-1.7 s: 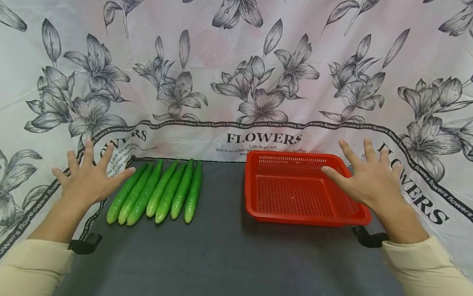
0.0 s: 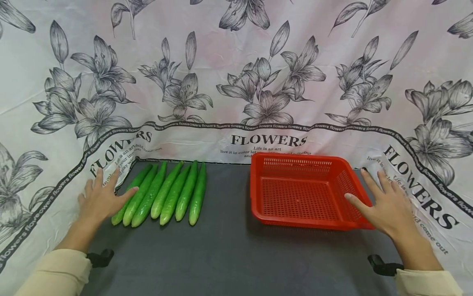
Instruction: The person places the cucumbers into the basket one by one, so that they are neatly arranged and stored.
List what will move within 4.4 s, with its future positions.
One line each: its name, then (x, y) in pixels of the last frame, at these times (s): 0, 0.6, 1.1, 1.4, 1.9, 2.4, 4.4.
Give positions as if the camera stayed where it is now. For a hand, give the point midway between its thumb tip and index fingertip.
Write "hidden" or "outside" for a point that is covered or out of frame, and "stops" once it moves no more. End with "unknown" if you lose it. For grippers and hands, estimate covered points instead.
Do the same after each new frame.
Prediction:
left hand: (132, 175) (135, 181) (136, 185) (138, 187) (140, 188) (142, 187) unknown
right hand: (358, 181) (355, 188) (353, 195) (351, 199) (351, 202) stops

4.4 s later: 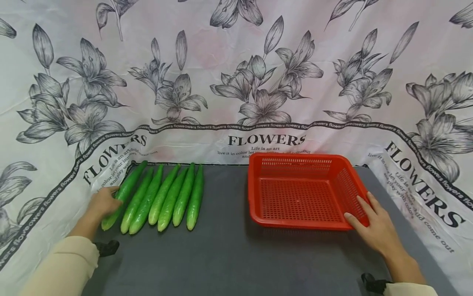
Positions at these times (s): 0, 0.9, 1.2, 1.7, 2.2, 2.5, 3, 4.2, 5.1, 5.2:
green cucumber: hidden (154, 177) (175, 173) (203, 170) (234, 168) (253, 167) (283, 172) (307, 204) (302, 220) (302, 220)
right hand: (354, 204) (352, 215) (355, 211) stops

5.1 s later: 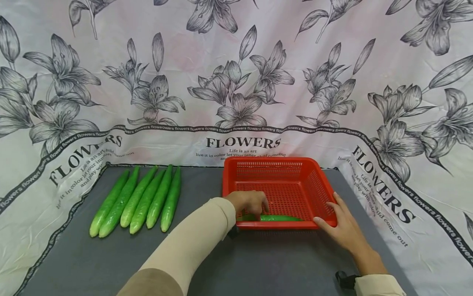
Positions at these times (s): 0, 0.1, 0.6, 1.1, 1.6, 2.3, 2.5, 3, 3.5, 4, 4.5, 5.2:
left hand: (268, 216) (269, 216) (271, 210) (273, 204) (269, 200) (244, 194) (237, 192) (213, 189) (186, 184) (161, 178) (141, 177) (120, 183)

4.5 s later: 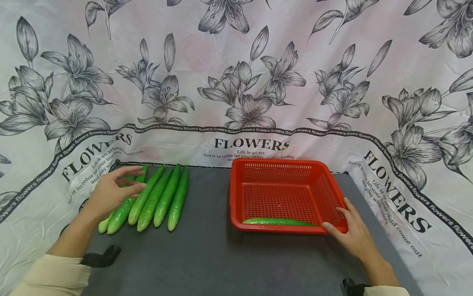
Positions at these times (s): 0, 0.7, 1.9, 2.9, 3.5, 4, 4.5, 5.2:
green cucumber: (108, 218) (108, 218) (108, 218) (108, 218) (108, 218) (110, 193) (107, 192) (111, 186)
left hand: (150, 176) (129, 181) (123, 189) (120, 195) (119, 199) (119, 201) (115, 200) (117, 194)

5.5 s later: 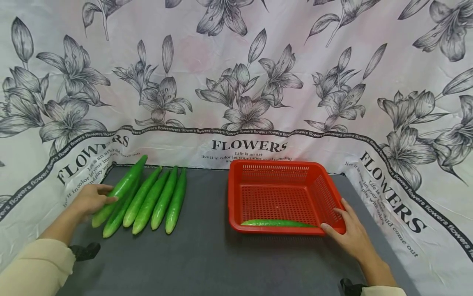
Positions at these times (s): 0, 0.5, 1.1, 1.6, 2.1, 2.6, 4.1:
green cucumber: (120, 190) (135, 189) (159, 185) (184, 182) (211, 183) (233, 185) (286, 191)
left hand: (122, 194) (137, 192) (158, 187) (178, 185) (204, 186) (223, 189) (279, 193)

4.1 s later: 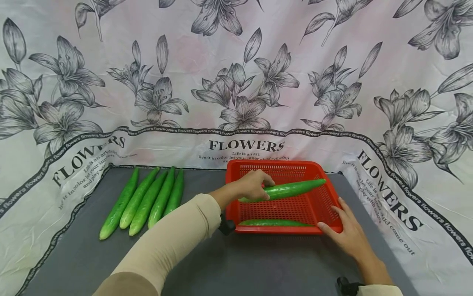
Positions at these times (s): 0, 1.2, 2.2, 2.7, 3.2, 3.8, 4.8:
green cucumber: (283, 191) (275, 200) (275, 212) stops
left hand: (276, 192) (271, 201) (269, 212) (268, 210) (271, 206) (265, 194) (220, 190)

